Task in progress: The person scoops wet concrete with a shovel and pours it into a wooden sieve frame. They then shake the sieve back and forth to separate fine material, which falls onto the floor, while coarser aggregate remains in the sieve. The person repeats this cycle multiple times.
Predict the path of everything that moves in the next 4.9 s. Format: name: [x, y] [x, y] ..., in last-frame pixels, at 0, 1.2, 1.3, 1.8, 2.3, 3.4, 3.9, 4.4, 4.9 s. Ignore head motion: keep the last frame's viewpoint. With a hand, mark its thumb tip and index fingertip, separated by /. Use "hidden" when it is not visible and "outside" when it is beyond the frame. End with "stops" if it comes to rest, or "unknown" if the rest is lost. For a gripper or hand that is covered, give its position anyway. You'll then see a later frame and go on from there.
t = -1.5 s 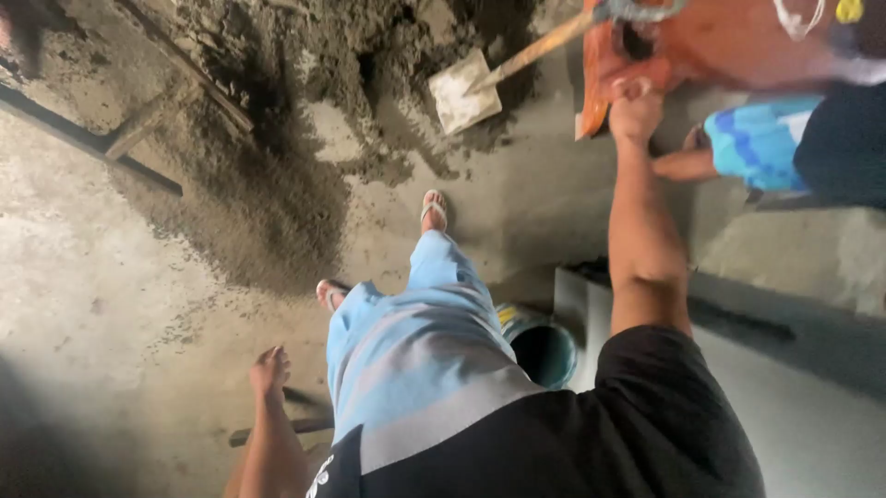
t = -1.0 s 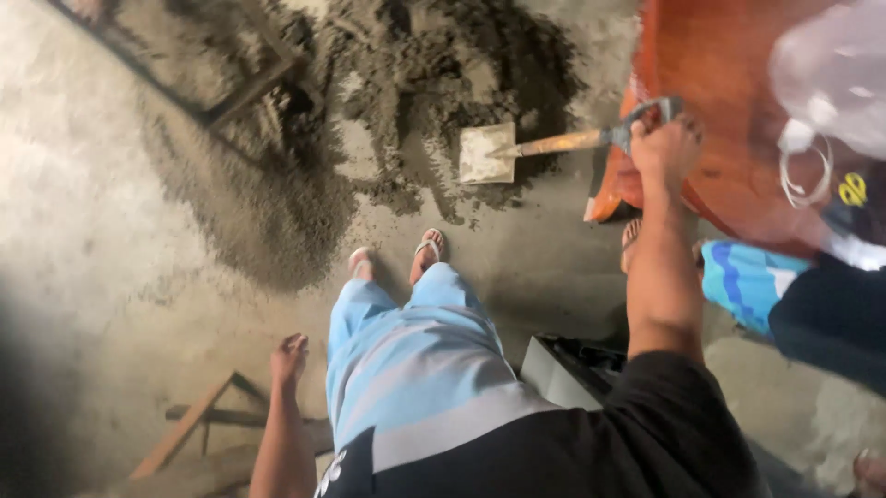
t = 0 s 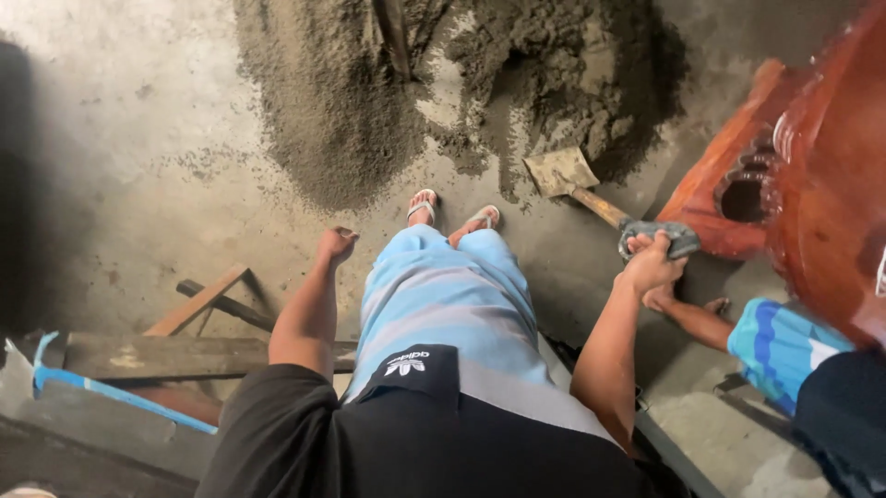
shovel with wooden shaft: [599, 208] [469, 183] [456, 186] [431, 187] [445, 144] [323, 80] [354, 117] [369, 135] [326, 119]
left hand: [362, 234]/[352, 232] [509, 217]/[523, 218] [487, 208]/[507, 209] [461, 176]/[473, 184] [503, 162]/[502, 171] [356, 90]/[366, 100] [403, 137]/[410, 144] [420, 156]/[416, 160] [370, 134]/[375, 155]
right hand: [664, 231]/[682, 251] [539, 206]/[540, 193] [535, 211]/[538, 204] [529, 282]/[533, 294] [555, 237]/[555, 261] [350, 137]/[358, 136] [435, 203]/[449, 210] [458, 195]/[442, 209] [352, 202]/[361, 210]

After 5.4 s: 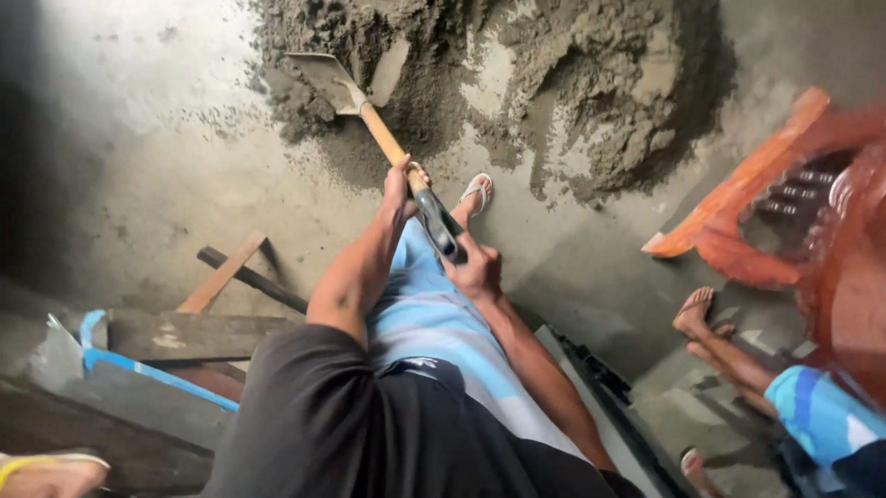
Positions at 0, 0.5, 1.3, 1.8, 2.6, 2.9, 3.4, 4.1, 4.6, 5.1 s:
shovel with wooden shaft: [383, 138] [478, 173] [619, 233] [537, 215] [491, 131] [490, 145] [499, 195] [411, 177] [378, 125] [445, 151]
left hand: [410, 156]/[418, 166] [499, 187]/[496, 192] [567, 242]/[566, 258] [512, 248]/[491, 242] [412, 201]/[413, 208] [422, 186]/[437, 210] [430, 265]/[443, 288] [384, 328]/[405, 337] [463, 262]/[441, 274] [370, 310]/[392, 322]
right hand: [444, 251]/[455, 256] [557, 336]/[555, 348] [617, 281]/[601, 290] [540, 215]/[511, 229] [447, 165]/[447, 173] [485, 124]/[482, 135] [486, 186]/[492, 189] [395, 175]/[398, 178] [359, 113]/[363, 120] [425, 165]/[430, 176]

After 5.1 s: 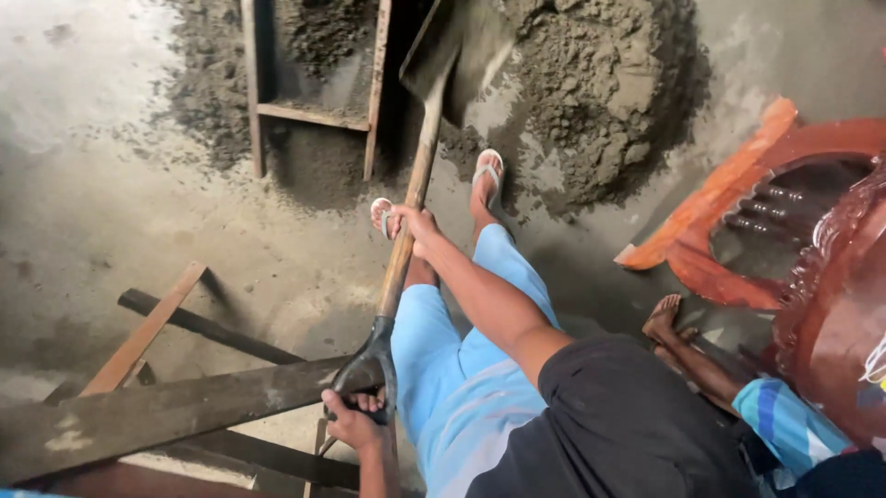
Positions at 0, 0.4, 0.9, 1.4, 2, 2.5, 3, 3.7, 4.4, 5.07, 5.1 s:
shovel with wooden shaft: [414, 201] [422, 162] [456, 100] [465, 205] [366, 255] [348, 204] [429, 190] [661, 136] [760, 98] stops
left hand: [329, 394]/[355, 405] [342, 270]/[357, 282] [377, 136]/[399, 166] [362, 299]/[388, 325] [305, 464]/[327, 470] [416, 420]/[390, 424] [430, 451]/[423, 453] [829, 277]/[817, 272] outside [831, 321]/[847, 281] [808, 336]/[825, 293]
right hand: [391, 215]/[397, 228] [409, 167]/[408, 173] [457, 68]/[457, 77] [450, 187]/[453, 194] [331, 269]/[338, 261] [313, 234]/[322, 238] [413, 220]/[415, 229] [769, 170]/[735, 158] [615, 376]/[608, 370] [722, 289]/[693, 271] [746, 297]/[715, 270]

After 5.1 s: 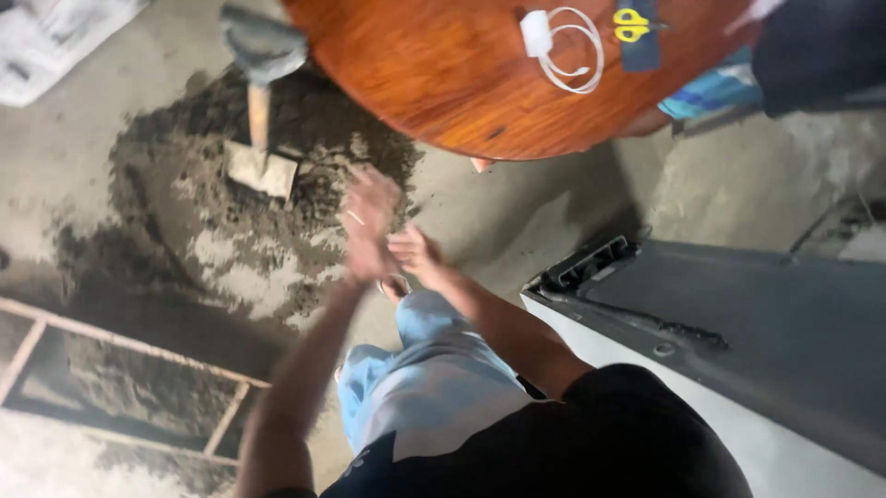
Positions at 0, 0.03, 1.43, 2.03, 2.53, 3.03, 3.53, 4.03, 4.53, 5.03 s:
wooden sieve frame: [118, 387] [118, 387] [118, 387] [118, 387] [159, 411] outside outside outside outside outside
left hand: [407, 210]/[377, 177] [412, 240]/[382, 202] outside [258, 444]/[260, 450] [232, 472]/[245, 471] outside outside outside outside outside
right hand: [409, 225]/[391, 236] [400, 232]/[371, 245] [262, 417]/[274, 394] [272, 388]/[289, 367] [266, 398]/[272, 391] [170, 470]/[208, 463] outside outside outside outside/[259, 482]

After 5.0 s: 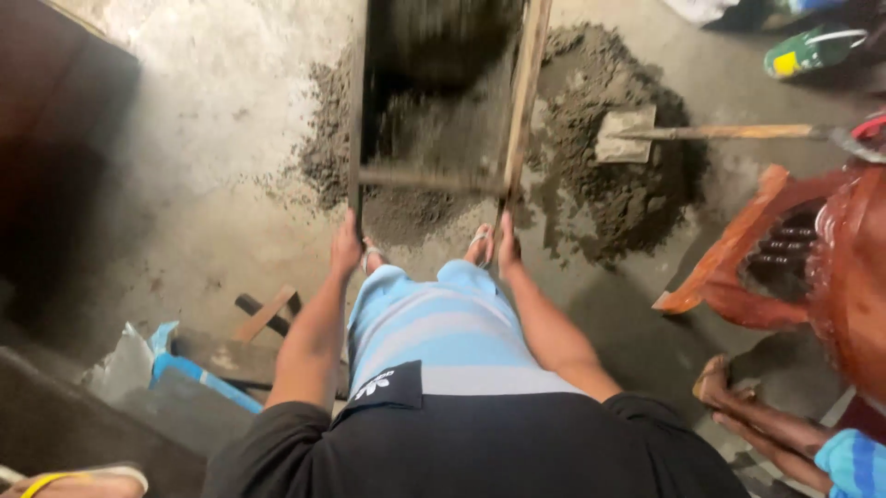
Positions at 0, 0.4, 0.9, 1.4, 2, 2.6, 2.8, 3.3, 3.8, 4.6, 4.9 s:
wooden sieve frame: [446, 86] [458, 3] [463, 76] [448, 27] [451, 39] [457, 81] [451, 43] [449, 77] [459, 32] [458, 73] [457, 87]
left hand: [352, 226]/[352, 205] [353, 81]/[359, 121] [364, 227]/[371, 241] [345, 83]/[341, 69] [359, 118]/[360, 130] [361, 223]/[367, 241] [359, 144]/[363, 156] [365, 212]/[364, 207] [353, 46]/[374, 86] [354, 66]/[367, 99] [367, 187]/[359, 152]
right hand: [508, 210]/[497, 214] [542, 97]/[512, 123] [525, 222]/[501, 252] [544, 60]/[517, 103] [531, 106]/[510, 137] [518, 223]/[496, 253] [516, 145]/[498, 174] [518, 204]/[507, 212] [561, 48]/[533, 82] [562, 56]/[546, 67] [539, 167]/[510, 207]

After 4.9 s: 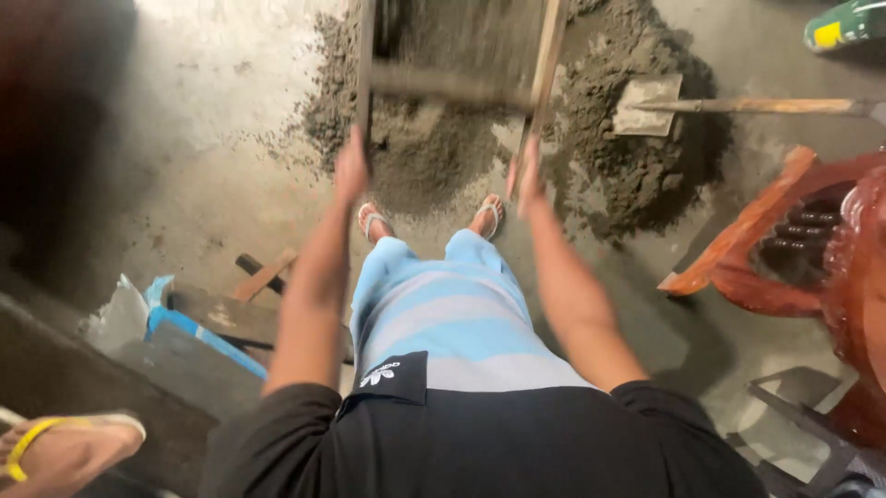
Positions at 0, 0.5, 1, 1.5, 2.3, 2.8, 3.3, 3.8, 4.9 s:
wooden sieve frame: [460, 41] outside [458, 47] [556, 25] [569, 31] [454, 55] [457, 42] outside [468, 10]
left hand: [362, 150]/[353, 111] [357, 64]/[341, 36] [352, 189]/[359, 193] [334, 9]/[348, 40] [346, 5]/[364, 47] [363, 141]/[365, 141] [360, 144]/[357, 140] outside/[366, 46] [363, 133]/[363, 95]
right hand: [544, 134]/[510, 177] [564, 8]/[537, 28] [521, 192]/[495, 217] [574, 17]/[543, 58] [592, 2]/[563, 38] [533, 131]/[516, 163] [523, 153]/[508, 171] [576, 0]/[550, 28] [543, 115]/[524, 133]

